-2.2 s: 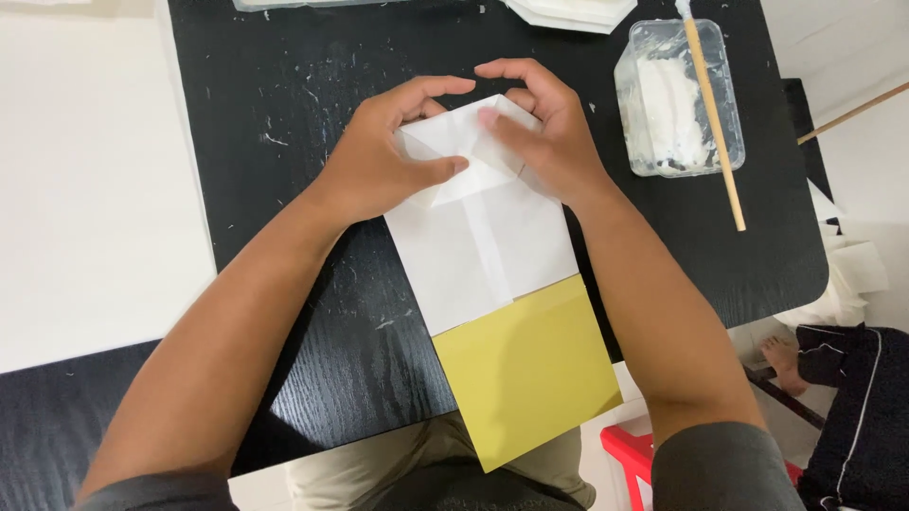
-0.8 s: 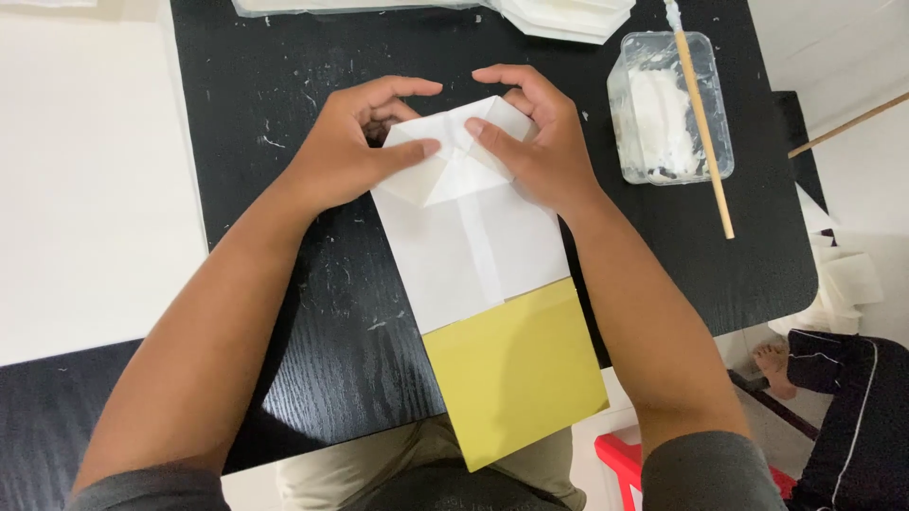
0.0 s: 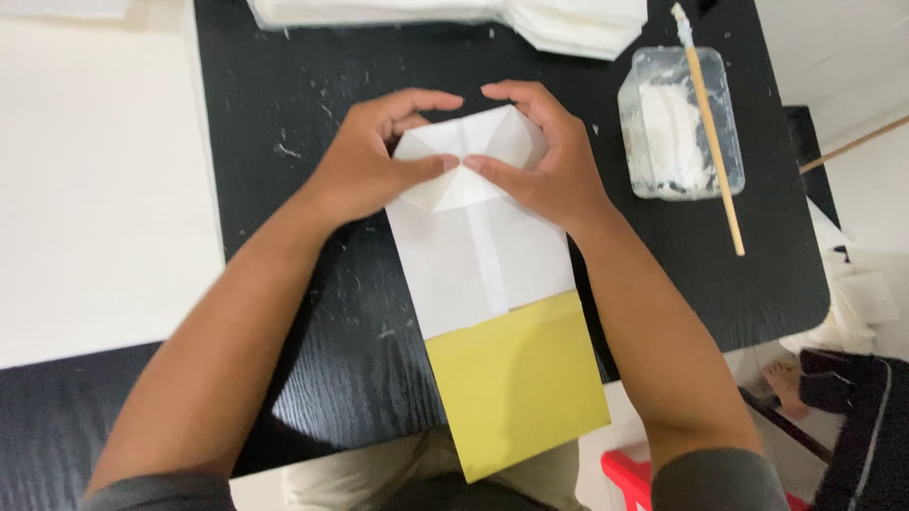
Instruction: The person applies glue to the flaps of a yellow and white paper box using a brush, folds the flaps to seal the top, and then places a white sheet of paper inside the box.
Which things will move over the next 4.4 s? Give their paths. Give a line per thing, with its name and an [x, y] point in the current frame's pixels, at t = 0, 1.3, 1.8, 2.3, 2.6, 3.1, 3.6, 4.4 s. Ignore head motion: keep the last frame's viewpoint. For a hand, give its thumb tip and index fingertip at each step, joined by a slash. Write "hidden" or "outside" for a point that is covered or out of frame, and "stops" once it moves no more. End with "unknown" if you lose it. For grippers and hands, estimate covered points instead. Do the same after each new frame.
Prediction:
yellow cardboard template: [503, 326] [494, 321] [495, 321] [494, 321] [494, 322] [488, 324] [488, 327] [472, 312]
folded white paper bag: [477, 227] [476, 220] [478, 216] [476, 217] [477, 218] [473, 220] [475, 222] [471, 199]
left hand: [454, 162]/[461, 105] [458, 133]/[457, 131] [469, 151]/[456, 129] [442, 122]/[456, 125] [471, 164]/[457, 129] [434, 114]/[455, 128] [452, 139]/[461, 125] [429, 156]/[450, 109]
right hand: [467, 160]/[484, 96] [476, 144]/[506, 73] [482, 138]/[502, 79] [493, 126]/[506, 75] [507, 116]/[503, 80] [482, 167]/[488, 90] [484, 140]/[490, 102] [499, 149]/[505, 82]

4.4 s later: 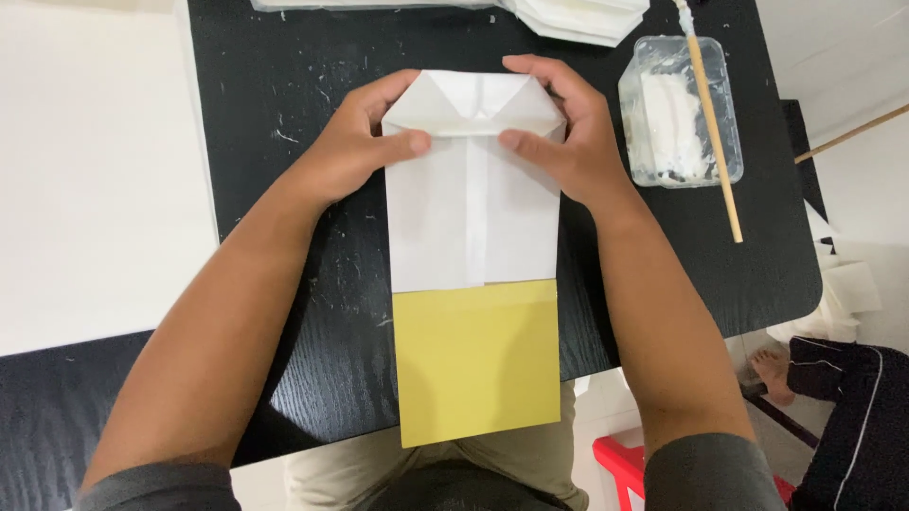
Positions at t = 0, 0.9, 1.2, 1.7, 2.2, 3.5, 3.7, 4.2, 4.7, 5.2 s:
yellow cardboard template: [474, 298] [437, 136] [394, 39] [319, 25] [81, 79] [211, 109] [216, 111] [230, 115] [231, 117] [239, 120]
folded white paper bag: [473, 185] [586, 60] [576, 34] [528, 31] [596, 29] outside outside outside outside outside
left hand: [432, 140]/[452, 92] [461, 121]/[488, 140] [430, 138]/[411, 104] [284, 91]/[273, 59] [3, 155]/[63, 70] [171, 154]/[165, 119] [176, 154]/[171, 119] [183, 150]/[177, 119] stops
right hand: [502, 134]/[508, 66] [699, 23]/outside [663, 34]/[687, 9] [633, 49]/[612, 76] [672, 44]/[704, 13] outside outside [528, 17]/outside [532, 35]/outside [539, 14]/outside

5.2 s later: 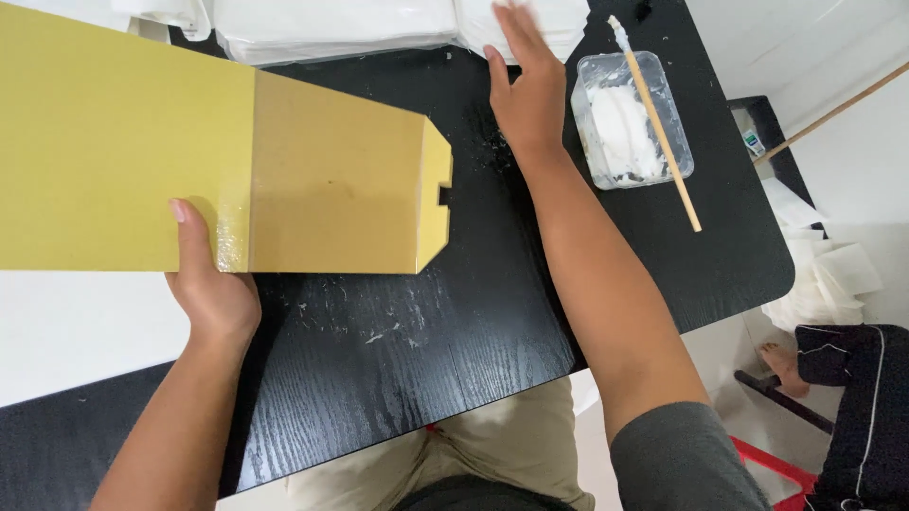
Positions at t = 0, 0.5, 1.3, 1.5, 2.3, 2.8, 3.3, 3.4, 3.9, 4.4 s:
yellow cardboard template: [227, 170] [260, 212] [400, 257] [403, 259] [398, 259] [393, 267] stops
white paper sheet: [71, 312] [71, 312] [71, 312] [71, 312] [35, 260] [35, 260] [35, 247] [26, 242] [20, 260] [2, 270]
left hand: [177, 204]/[176, 170] [371, 278]/[313, 239] [212, 373]/[156, 290] [186, 367]/[146, 292] [199, 362]/[151, 274] [192, 340]/[149, 265] [144, 333]/[109, 287] [151, 332]/[120, 292] [155, 332]/[156, 305] [110, 321]/[107, 319]
right hand: [490, 50]/[497, 7] [444, 73]/[433, 68] [420, 117]/[420, 80] [420, 118]/[420, 83] [405, 136]/[401, 87] [398, 145]/[384, 94] stops

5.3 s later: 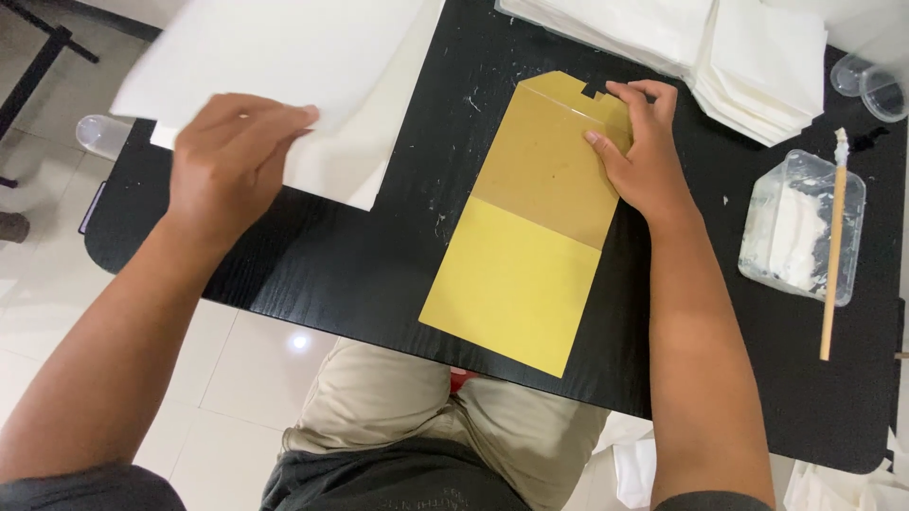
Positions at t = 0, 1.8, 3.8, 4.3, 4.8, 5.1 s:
yellow cardboard template: [533, 227] [533, 227] hidden [562, 193] [563, 213] [553, 228]
white paper sheet: [277, 45] [630, 118] [594, 164] [569, 152] stops
left hand: [292, 111]/[306, 115] outside unknown
right hand: [590, 135]/[605, 90] [807, 115]/[835, 95] [651, 171]/[664, 144] [655, 174]/[680, 138] [673, 168]/[670, 141] [672, 168]/[671, 139]

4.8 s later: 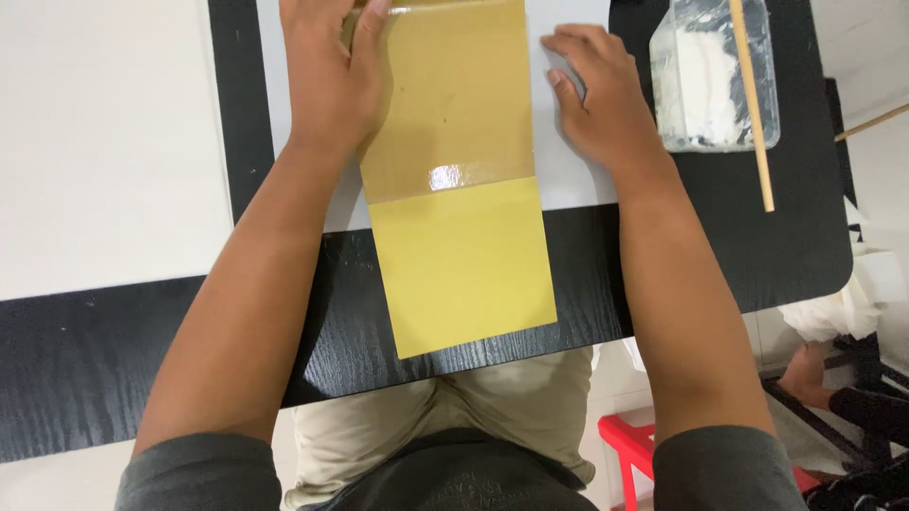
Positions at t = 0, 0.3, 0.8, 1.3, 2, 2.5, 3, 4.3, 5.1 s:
yellow cardboard template: [452, 187] [456, 197] [461, 205] [460, 209] [461, 211] [463, 212] [465, 222] stops
white paper sheet: [543, 128] [543, 128] [543, 128] [543, 128] [543, 128] [543, 128] [543, 128] [446, 96] [415, 98]
left hand: outside/[377, 21] [394, 35]/[399, 36] [396, 50]/[410, 33] [398, 57]/[409, 37] [399, 59]/[409, 40] [425, 77]/[415, 24] [479, 142]/[465, 59] stops
right hand: [558, 71]/[544, 39] [557, 71]/[545, 35] [559, 71]/[548, 31] [559, 70]/[549, 32] [559, 69]/[548, 33] [559, 70]/[550, 33] [558, 66]/[572, 21] [580, 77]/[613, 33] [543, 72]/[561, 105]

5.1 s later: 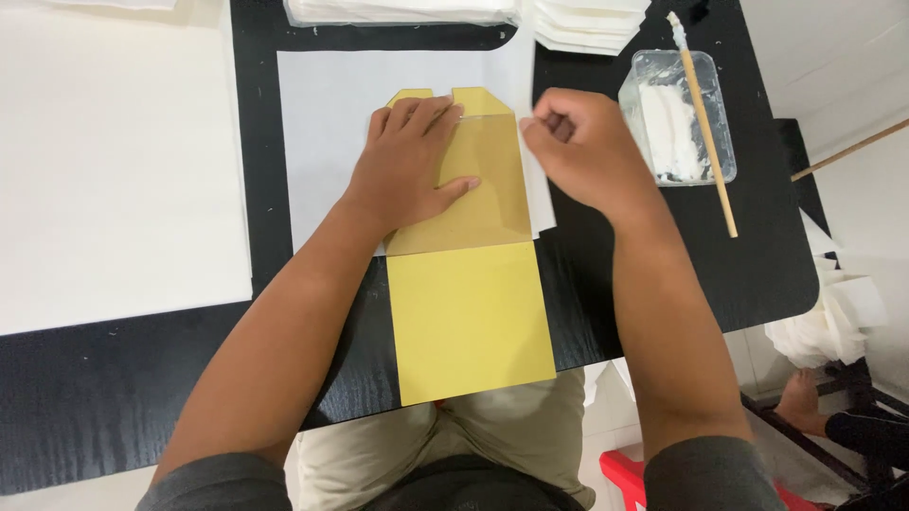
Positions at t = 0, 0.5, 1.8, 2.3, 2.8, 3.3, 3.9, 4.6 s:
white paper sheet: [419, 146] [402, 143] [438, 160] [473, 154] [480, 150] [472, 127] [462, 149] [474, 151]
left hand: [474, 183]/[456, 112] [443, 127]/[440, 78] [486, 199]/[489, 143] [515, 256]/[546, 224] [505, 246]/[529, 217] [533, 181]/[547, 131] [548, 160]/[547, 108] [564, 190]/[561, 155]
right hand: [528, 123]/[544, 150] [463, 160]/[473, 174] [515, 290]/[543, 245] [510, 290]/[546, 247] [515, 291]/[543, 249] [518, 292]/[545, 248] [524, 286]/[547, 247] [523, 285]/[546, 252]

